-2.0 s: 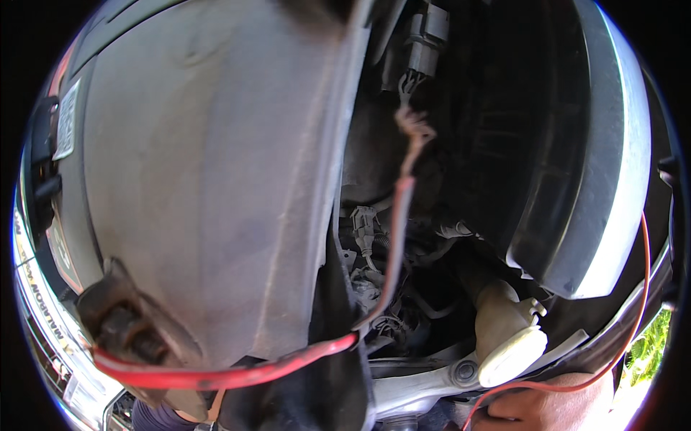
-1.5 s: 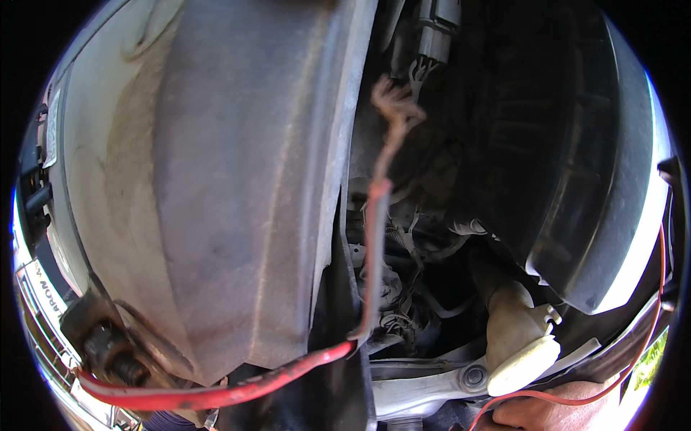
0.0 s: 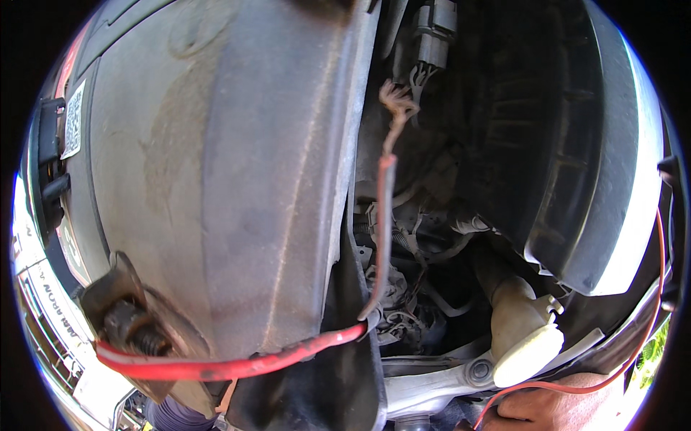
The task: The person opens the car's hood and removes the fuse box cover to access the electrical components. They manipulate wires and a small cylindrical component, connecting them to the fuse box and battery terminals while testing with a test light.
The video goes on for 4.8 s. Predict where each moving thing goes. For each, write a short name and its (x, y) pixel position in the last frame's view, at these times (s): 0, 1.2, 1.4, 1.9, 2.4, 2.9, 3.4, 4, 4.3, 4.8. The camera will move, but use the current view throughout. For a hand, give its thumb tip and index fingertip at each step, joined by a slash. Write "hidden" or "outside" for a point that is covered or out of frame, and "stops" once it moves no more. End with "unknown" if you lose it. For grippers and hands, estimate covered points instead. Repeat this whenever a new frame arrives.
left hand: (352, 345)/(351, 323) (310, 348)/(324, 329) (296, 353)/(311, 333) (290, 356)/(312, 337) (288, 352)/(313, 330) (291, 343)/(320, 322) (262, 342)/(277, 296) (302, 314)/(331, 264) (314, 324)/(367, 277) (336, 321)/(374, 295)
right hand: outside outside outside outside outside outside outside outside outside outside/(453, 429)

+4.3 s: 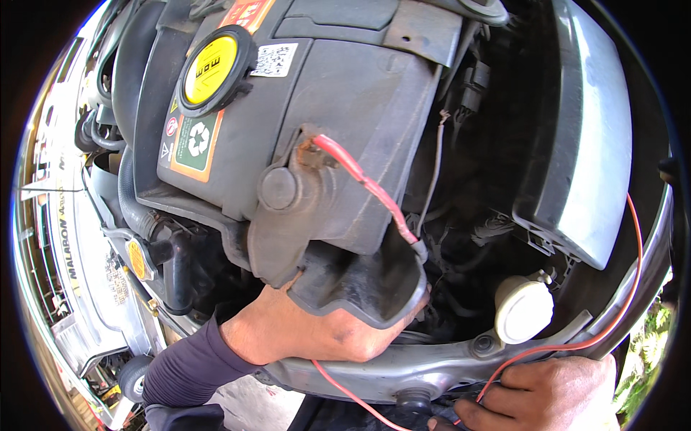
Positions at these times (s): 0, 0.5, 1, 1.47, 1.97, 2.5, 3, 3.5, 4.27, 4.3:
black plastic fuse box cover: (588, 135) (588, 135) (588, 135) (588, 135) (588, 135) (588, 135) (588, 135) (588, 135) (556, 86) (555, 86)
left hand: (368, 316)/(421, 282) (385, 318)/(421, 300) (382, 310)/(406, 294) (395, 301)/(394, 292) (394, 294)/(391, 291) (396, 290)/(383, 294) (402, 296)/(395, 286) (435, 403)/(472, 348) (543, 226)/(557, 98) (543, 223)/(559, 96)
right hand: outside/(467, 418) outside/(470, 415) outside/(466, 414) outside/(467, 413) outside/(468, 415) (481, 430)/(466, 414) outside/(464, 421) (461, 426)/(446, 411) (515, 10)/(516, 9) (513, 13)/(515, 11)

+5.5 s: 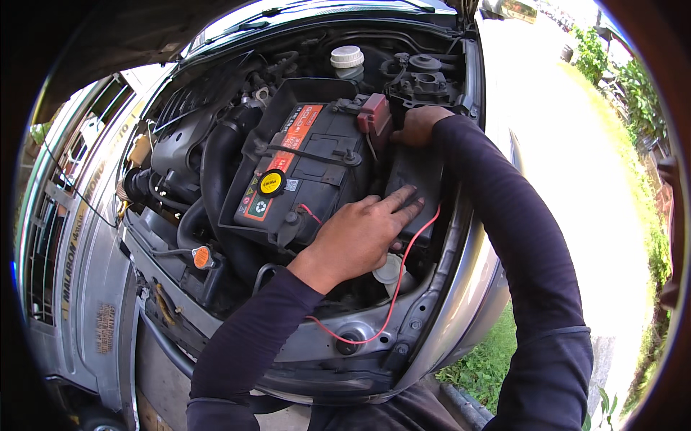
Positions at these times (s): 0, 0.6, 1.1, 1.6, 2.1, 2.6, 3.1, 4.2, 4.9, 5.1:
black plastic fuse box cover: (416, 181) (415, 180) (410, 200) (418, 161) (397, 188) (409, 166) (268, 97) (268, 138) (283, 126) (286, 124)
left hand: (389, 240)/(418, 205) (389, 238)/(413, 203) (394, 243)/(383, 178) (389, 245)/(377, 206) (392, 215)/(391, 183) (368, 147)/(384, 141) (200, 190)/(210, 162) (210, 227)/(224, 198) (230, 209)/(239, 183) (235, 209)/(242, 182)
right hand: (392, 135)/(411, 130) (391, 137)/(412, 128) (408, 184)/(392, 152) (419, 233)/(377, 220) (431, 188)/(367, 173) (429, 164)/(367, 131) (443, 78)/(431, 53) (424, 78)/(411, 66) (436, 71)/(431, 62) (436, 77)/(433, 67)

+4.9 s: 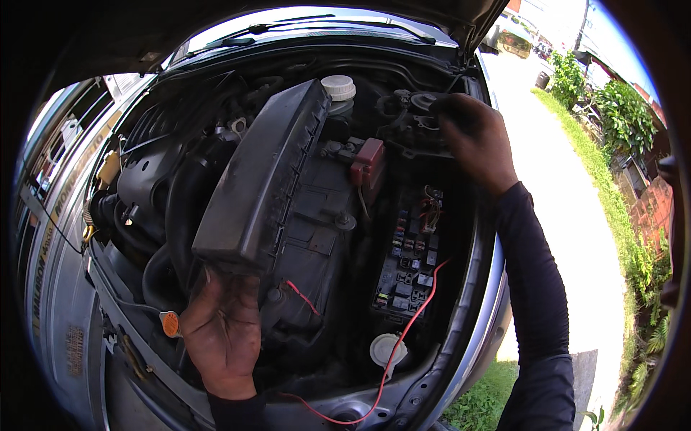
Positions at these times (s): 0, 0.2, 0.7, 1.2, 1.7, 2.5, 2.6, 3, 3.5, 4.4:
black plastic fuse box cover: (265, 178) (271, 180) (308, 185) (358, 199) (305, 174) (307, 189) (307, 188) (306, 188) (319, 181) (318, 181)
left hand: (201, 280)/(211, 248) (207, 284)/(214, 252) (225, 283)/(240, 248) (252, 281)/(248, 220) (206, 257)/(228, 234) (208, 255)/(218, 233) (213, 252)/(219, 231) (214, 251)/(220, 232) (207, 251)/(219, 236) (194, 261)/(207, 245)
right hand: (444, 118)/(439, 106) (443, 124)/(439, 111) (420, 148)/(409, 97) (421, 158)/(408, 124) (387, 102)/(368, 76) (424, 116)/(388, 79) (422, 115)/(386, 78) (423, 120)/(387, 81) (421, 116)/(382, 82) (410, 119)/(375, 83)

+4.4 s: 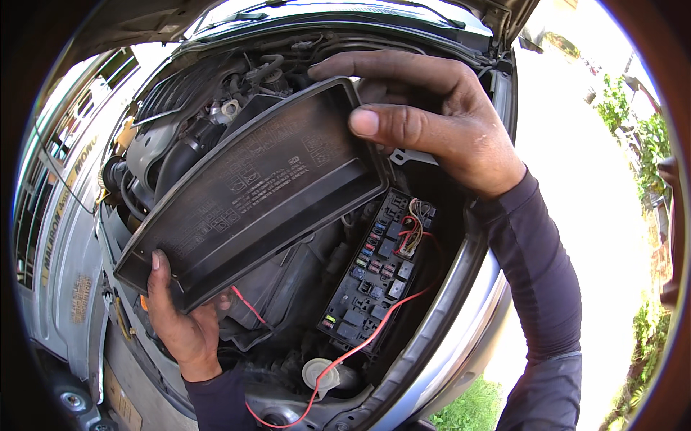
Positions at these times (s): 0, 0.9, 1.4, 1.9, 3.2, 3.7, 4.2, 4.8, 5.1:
black plastic fuse box cover: (254, 196) (256, 191) (255, 195) (255, 198) (246, 210) (246, 212) (248, 208) (260, 201) (258, 202)
left hand: (150, 258)/(169, 240) (146, 259)/(165, 244) (153, 256)/(172, 241) (154, 254)/(173, 239) (162, 251)/(190, 235) (163, 251)/(184, 235) (162, 249)/(184, 238) (159, 248)/(183, 243) (160, 248)/(183, 244)
right hand: (353, 129)/(326, 75) (349, 135)/(322, 91) (353, 135)/(328, 86) (354, 134)/(326, 82) (359, 140)/(338, 87) (359, 139)/(338, 91) (361, 140)/(334, 92) (354, 138)/(330, 95) (355, 134)/(332, 88)

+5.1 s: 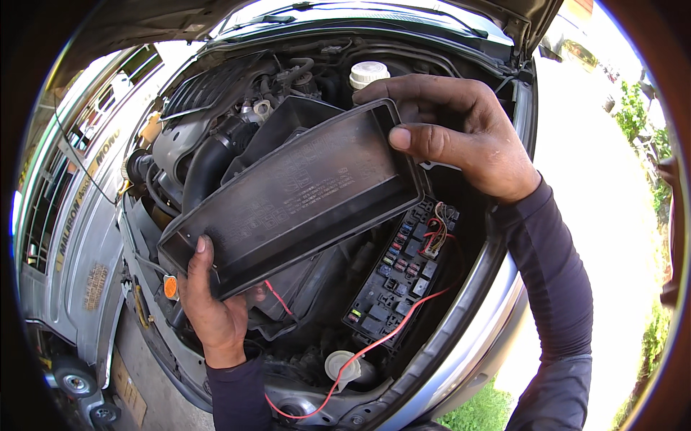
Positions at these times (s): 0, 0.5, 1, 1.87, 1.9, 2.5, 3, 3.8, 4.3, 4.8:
black plastic fuse box cover: (297, 197) (299, 196) (300, 196) (295, 194) (295, 194) (300, 194) (286, 206) (281, 210) (277, 173) (252, 149)
left hand: (194, 236)/(216, 235) (194, 237)/(216, 233) (189, 242)/(205, 230) (187, 241)/(205, 235) (186, 240)/(206, 236) (193, 242)/(210, 232) (205, 240)/(218, 227) (208, 241)/(218, 224) (154, 214)/(186, 191) (207, 176)/(208, 149)
right hand: (392, 139)/(370, 96) (392, 143)/(369, 104) (383, 140)/(360, 98) (383, 140)/(360, 104) (382, 141)/(361, 107) (383, 140)/(358, 99) (400, 144)/(369, 102) (395, 147)/(371, 104) (400, 95)/(387, 54) (412, 101)/(398, 71)

